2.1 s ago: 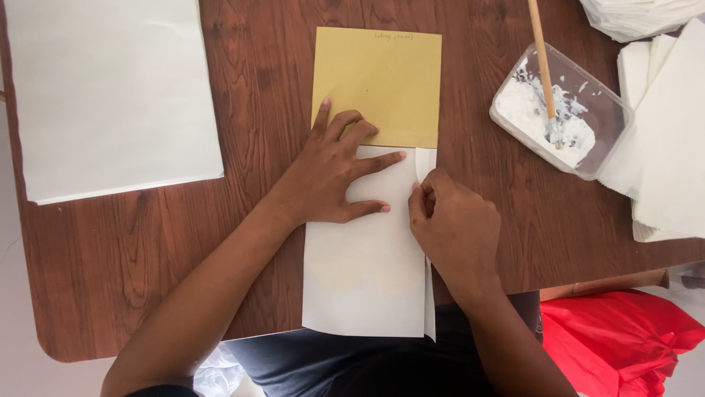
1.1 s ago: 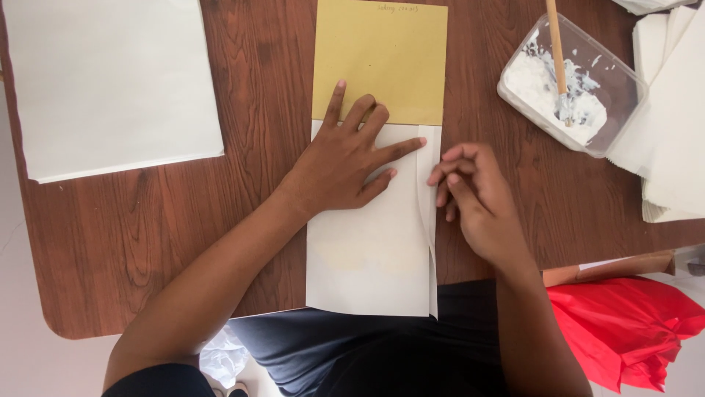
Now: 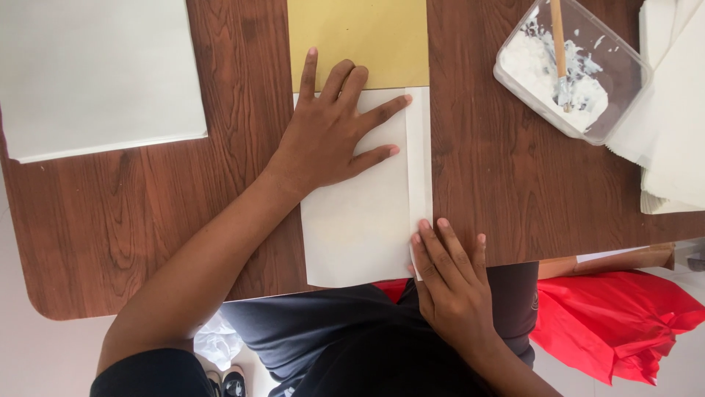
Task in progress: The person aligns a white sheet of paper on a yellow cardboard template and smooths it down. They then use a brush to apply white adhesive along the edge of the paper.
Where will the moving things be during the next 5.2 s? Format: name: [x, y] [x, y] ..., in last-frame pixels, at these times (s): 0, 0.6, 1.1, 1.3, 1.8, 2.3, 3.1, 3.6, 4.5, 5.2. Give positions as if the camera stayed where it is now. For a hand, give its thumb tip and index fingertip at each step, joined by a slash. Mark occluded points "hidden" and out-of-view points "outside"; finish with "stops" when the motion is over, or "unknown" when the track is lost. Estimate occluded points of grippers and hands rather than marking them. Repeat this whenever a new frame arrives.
left hand: [402, 148]/[412, 95] [401, 147]/[409, 93] [396, 145]/[404, 92] [393, 138]/[405, 93] [386, 128]/[400, 94] [385, 128]/[401, 93] [383, 128]/[398, 95] [380, 133]/[396, 98] [381, 128]/[393, 98] [379, 121]/[393, 97]
right hand: [413, 261]/[413, 237] [402, 308]/[406, 265] [446, 175]/[434, 133] [432, 156]/[419, 107] [438, 229]/[411, 186] [432, 287]/[402, 245] [448, 320]/[420, 289] [422, 191]/[404, 144] [416, 345]/[385, 290] [332, 382]/[301, 323]

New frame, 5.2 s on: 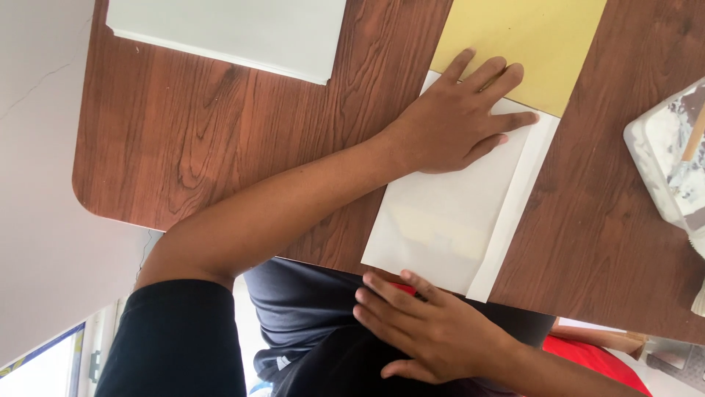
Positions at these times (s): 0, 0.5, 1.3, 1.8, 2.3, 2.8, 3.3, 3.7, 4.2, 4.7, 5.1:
wooden-handled glue brush: [697, 130] [697, 130] [697, 130] [697, 130] [697, 130] outside outside outside outside outside outside
clear plastic glue container: [677, 154] [677, 154] [677, 154] [677, 154] [677, 154] [677, 154] [699, 153] [661, 185] [682, 185] stops
left hand: [509, 133]/[532, 114] [507, 129]/[536, 115] [515, 128]/[539, 106] [515, 146]/[544, 107] [521, 144]/[546, 107] [514, 145]/[539, 106] [509, 146]/[540, 109] stops
right hand: [377, 373]/[359, 305] [361, 340]/[363, 244] [497, 257]/[513, 234] [541, 253]/[544, 234] [649, 213]/[642, 194] outside outside outside outside outside outside

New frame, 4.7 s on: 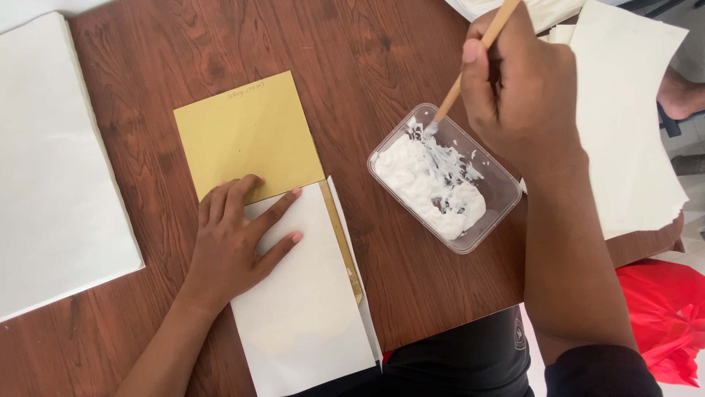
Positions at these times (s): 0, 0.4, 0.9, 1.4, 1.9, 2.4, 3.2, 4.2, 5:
wooden-handled glue brush: [488, 39] [475, 45] [463, 42] [478, 51] [472, 46] [472, 41] [472, 40] [511, 57] [390, 318]
clear plastic glue container: [444, 178] [443, 179] [442, 178] [445, 178] [444, 177] [448, 182] [452, 192] stops
left hand: [297, 232]/[296, 193] [296, 232]/[295, 192] [296, 231]/[295, 193] [296, 232]/[294, 192] [295, 232]/[286, 199] [296, 232]/[286, 198] [296, 230]/[289, 198] [287, 231]/[286, 201] [285, 240]/[277, 205]
right hand: [474, 42]/[476, 49] [463, 53]/[460, 61] [454, 40]/[457, 49] outside/[492, 42] [482, 6]/[490, 38] [469, 24]/[473, 44] [456, 33]/[456, 56] outside/[535, 13] [383, 278]/[391, 267]

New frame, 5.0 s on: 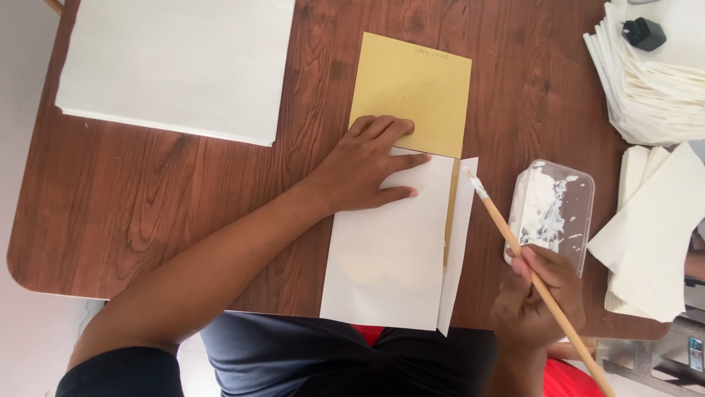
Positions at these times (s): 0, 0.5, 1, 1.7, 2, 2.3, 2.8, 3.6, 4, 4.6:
wooden-handled glue brush: [542, 289] [530, 285] [533, 285] [579, 308] [583, 270] [577, 255] [591, 254] [576, 254] [592, 261] [599, 262]
left hand: [414, 192]/[425, 160] [419, 193]/[428, 159] [419, 207]/[428, 159] [422, 229]/[430, 157] [421, 231]/[431, 157] [422, 231]/[432, 157] [422, 233]/[431, 158] [424, 242]/[444, 160] stops
right hand: [524, 259]/[527, 254] [494, 231]/[497, 226] [490, 222]/[492, 225] [518, 256]/[522, 252] [510, 216]/[505, 216] [514, 209]/[508, 211] [524, 207]/[515, 209] [519, 206]/[512, 207] [521, 210]/[515, 214] [526, 228]/[517, 232]

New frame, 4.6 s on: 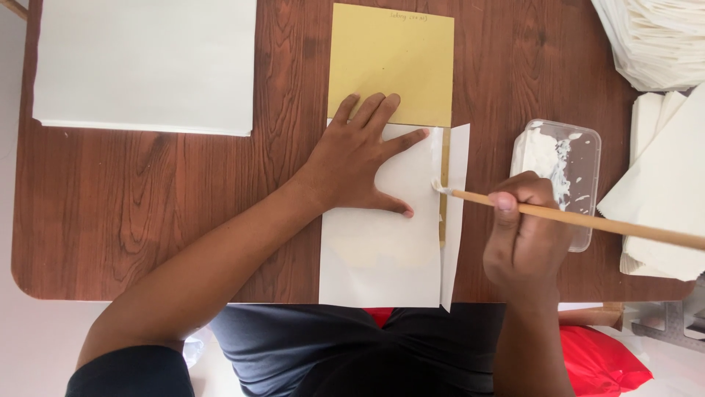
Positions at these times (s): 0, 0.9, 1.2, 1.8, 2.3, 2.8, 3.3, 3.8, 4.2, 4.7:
wooden-handled glue brush: [589, 222] [580, 198] [584, 213] [587, 185] [583, 184] [589, 225] [591, 251] [704, 265] outside outside
clear plastic glue container: [555, 184] [555, 184] [555, 184] [555, 184] [555, 184] [555, 184] [555, 184] [555, 184] [546, 197] [536, 200]
left hand: [411, 221]/[427, 128] [409, 225]/[425, 128] [410, 225]/[427, 128] [410, 225]/[425, 128] [410, 226]/[428, 125] [408, 230]/[428, 126] [408, 229]/[428, 127] [417, 213]/[438, 128] [423, 213]/[448, 130] [421, 214]/[446, 128]
right hand: [509, 192]/[503, 198] [503, 166]/[499, 170] [514, 183]/[508, 186] [512, 164]/[508, 173] [509, 153]/[503, 160] [510, 192]/[504, 202] [508, 215]/[500, 221] [703, 242]/[673, 245] [673, 234]/[650, 239] [694, 228]/[652, 232]

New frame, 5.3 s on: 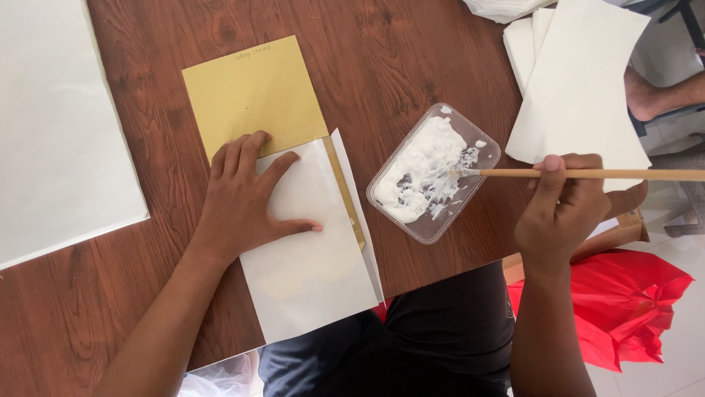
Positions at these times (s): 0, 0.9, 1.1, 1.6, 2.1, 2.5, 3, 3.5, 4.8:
wooden-handled glue brush: [600, 173] [571, 170] [556, 151] [548, 160] [569, 171] [554, 167] [459, 327] [438, 314] [452, 278]
clear plastic glue container: [433, 173] [417, 176] [416, 176] [415, 176] [414, 177] [413, 178] stops
left hand: [323, 231]/[294, 160] [319, 228]/[292, 156] [319, 229]/[292, 155] [319, 228]/[291, 156] [319, 228]/[291, 157] [311, 209]/[293, 154] [330, 255]/[291, 150] [333, 261]/[287, 148] [334, 261]/[287, 147]
right hand: [561, 156]/[543, 165] [534, 158]/[518, 171] [529, 145]/[509, 162] [519, 154]/[502, 168] [543, 158]/[525, 173] [539, 157]/[520, 176] [429, 308]/[431, 294] [396, 289]/[405, 274] [385, 252]/[398, 246]

